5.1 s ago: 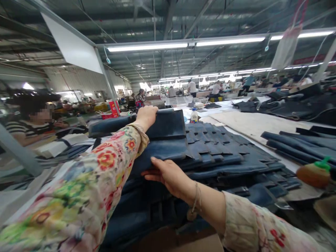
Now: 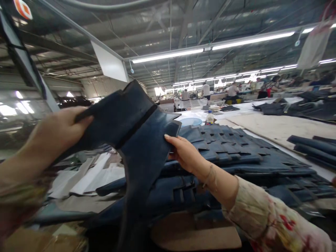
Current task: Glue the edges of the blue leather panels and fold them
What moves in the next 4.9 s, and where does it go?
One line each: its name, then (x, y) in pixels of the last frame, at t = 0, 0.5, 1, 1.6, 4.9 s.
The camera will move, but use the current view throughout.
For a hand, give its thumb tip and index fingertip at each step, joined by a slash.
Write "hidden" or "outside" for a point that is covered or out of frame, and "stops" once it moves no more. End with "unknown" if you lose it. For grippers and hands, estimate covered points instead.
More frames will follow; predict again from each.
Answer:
blue leather panel: (135, 137) (170, 126) (177, 127) (180, 130) (159, 152)
right hand: (165, 137)/(162, 139) (181, 129)/(179, 134) (181, 140)/(183, 145) (185, 144)/(184, 145) outside

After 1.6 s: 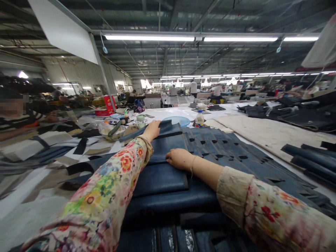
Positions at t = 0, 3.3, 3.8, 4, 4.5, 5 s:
blue leather panel: hidden hidden hidden hidden (49, 229) (150, 157)

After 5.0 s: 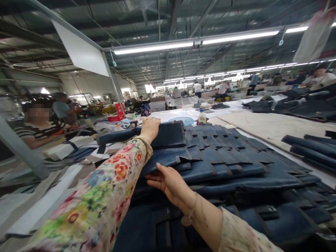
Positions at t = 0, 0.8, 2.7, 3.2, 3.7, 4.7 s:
blue leather panel: hidden hidden hidden hidden (41, 213) (155, 145)
left hand: (157, 124)/(159, 126) (153, 164)/(158, 155) unknown
right hand: (157, 164)/(153, 168) (160, 175)/(154, 177) unknown

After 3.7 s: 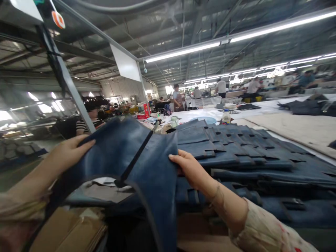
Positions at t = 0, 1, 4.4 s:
blue leather panel: (134, 157) (181, 138) (176, 142)
right hand: (168, 155)/(166, 157) (183, 142)/(182, 147) unknown

